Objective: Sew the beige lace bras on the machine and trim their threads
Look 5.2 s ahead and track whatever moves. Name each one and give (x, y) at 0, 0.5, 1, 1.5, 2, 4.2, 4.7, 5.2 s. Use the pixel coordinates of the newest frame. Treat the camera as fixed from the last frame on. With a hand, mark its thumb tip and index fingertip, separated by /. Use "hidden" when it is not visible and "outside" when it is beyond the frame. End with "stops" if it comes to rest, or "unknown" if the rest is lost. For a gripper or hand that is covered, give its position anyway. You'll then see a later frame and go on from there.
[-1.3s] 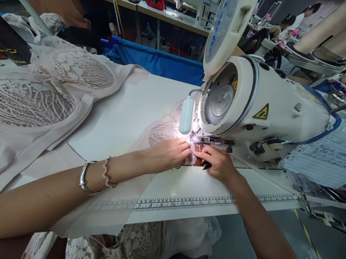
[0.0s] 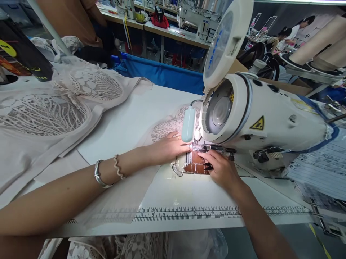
beige lace bra: (168, 129) (171, 122) stops
beige lace bra: (68, 97) (68, 97) (63, 104) (52, 102) (148, 196) (169, 192) (206, 213) (202, 191)
black and orange thread snips: (208, 167) (209, 171) (214, 208) (215, 226) hidden (171, 200) (213, 196) (204, 157)
left hand: (179, 148)/(190, 153) (173, 143)/(174, 129) (56, 145)/(64, 140) outside (70, 197)/(93, 175) (167, 165)/(159, 155) (191, 201)/(201, 187) (196, 181)/(202, 174)
right hand: (215, 164)/(199, 154) (213, 166)/(200, 161) (213, 200)/(201, 192) (207, 215)/(197, 203) outside (169, 204)/(175, 203) (208, 200)/(209, 205) (200, 156)/(200, 157)

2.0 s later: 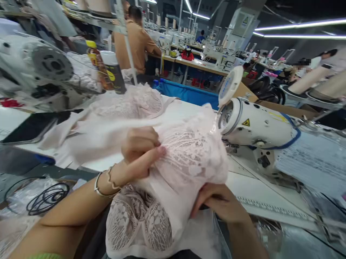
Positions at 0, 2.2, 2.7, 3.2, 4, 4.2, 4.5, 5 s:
beige lace bra: (181, 158) (187, 174) (213, 190) (211, 180) (210, 182) stops
black and orange thread snips: hidden (188, 180) (220, 178) (214, 155) (215, 157) (215, 155) (214, 156) (210, 158)
left hand: (159, 139)/(158, 140) (190, 148)/(183, 145) (202, 181)/(211, 174) (208, 168)/(212, 166) (205, 177)/(214, 171) (207, 164)/(210, 160) (206, 168)/(205, 153) (206, 167)/(204, 157)
right hand: (199, 188)/(193, 213) (186, 182)/(190, 183) (216, 181)/(216, 182) (212, 154)/(212, 155) (214, 156)/(212, 154) (212, 154)/(213, 156) (212, 155)/(212, 156) (212, 153)/(208, 156)

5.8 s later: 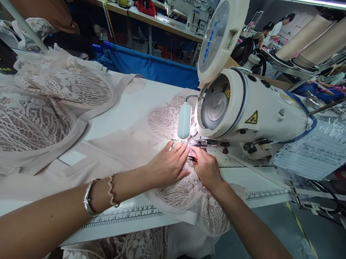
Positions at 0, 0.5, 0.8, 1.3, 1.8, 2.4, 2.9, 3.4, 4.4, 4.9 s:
beige lace bra: (199, 192) (197, 191) (194, 185) (189, 186) (191, 175) (191, 168) (192, 165) (193, 162) (193, 159) (191, 157)
black and orange thread snips: (192, 159) (196, 161) (192, 155) (203, 183) (202, 165) (200, 162) (201, 160) (202, 159) (203, 161) (207, 152)
left hand: (191, 170)/(189, 148) (178, 171)/(190, 166) unknown
right hand: (197, 155)/(190, 149) (201, 158)/(190, 150) (197, 152)/(188, 151) (203, 174)/(204, 183) (204, 164)/(192, 150) (202, 159)/(190, 148) (203, 157)/(189, 150) (207, 154)/(192, 150) (210, 159)/(192, 151) (204, 150)/(205, 144)

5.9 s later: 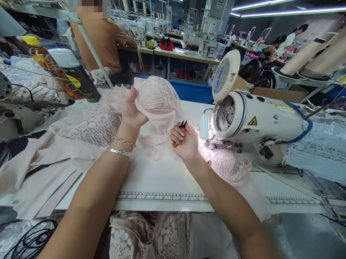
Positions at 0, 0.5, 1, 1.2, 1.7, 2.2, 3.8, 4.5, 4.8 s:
beige lace bra: (157, 104) (129, 80) (167, 235) outside outside outside hidden outside outside
black and orange thread snips: (180, 133) (190, 152) (212, 220) outside outside outside outside outside outside
left hand: (132, 83)/(152, 83) (41, 55)/(101, 37) (136, 231)/(147, 245) (165, 225)/(181, 226) outside outside outside outside/(193, 258) (187, 254)/(181, 249)
right hand: (183, 123)/(183, 126) (187, 137)/(182, 153) (189, 215)/(199, 229) (199, 250)/(193, 258) outside outside outside (225, 251)/(213, 253) outside

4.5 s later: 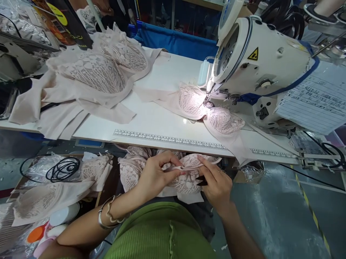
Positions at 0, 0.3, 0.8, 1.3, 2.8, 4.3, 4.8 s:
beige lace bra: (187, 178) (182, 184) (182, 176) (185, 177) (189, 181) (188, 179) (222, 201)
black and orange thread snips: (202, 181) (226, 192) (226, 175) (236, 173) hidden hidden hidden
left hand: (184, 168)/(179, 168) (175, 164)/(170, 162) (167, 160)/(165, 160) (170, 164)/(164, 164) (197, 170)/(188, 175) (207, 160)/(206, 165) (207, 185)/(224, 185)
right hand: (204, 169)/(195, 170) (215, 197)/(213, 204) (213, 165)/(217, 173) (221, 168)/(223, 176) (214, 164)/(223, 166) (215, 173)/(210, 173) unknown

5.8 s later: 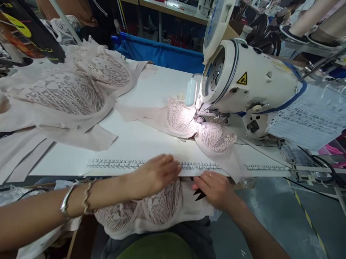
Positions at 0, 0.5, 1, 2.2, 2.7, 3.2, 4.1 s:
beige lace bra: (197, 129) (197, 131) (194, 130) (196, 130) (194, 130) (192, 129) (189, 131)
black and orange thread snips: (200, 194) (211, 127) (208, 132) hidden (205, 132) (204, 135) (206, 136)
left hand: (174, 172)/(181, 168) (185, 133)/(186, 135) (183, 128)/(190, 129) (197, 142)/(193, 129) (186, 136)/(194, 128) (184, 128)/(195, 125) (188, 132)/(195, 134)
right hand: (199, 176)/(196, 180) (213, 125)/(210, 124) (211, 129)/(197, 125) (205, 125)/(203, 126) (213, 130)/(200, 126) (206, 126)/(197, 131) (209, 126)/(203, 134)

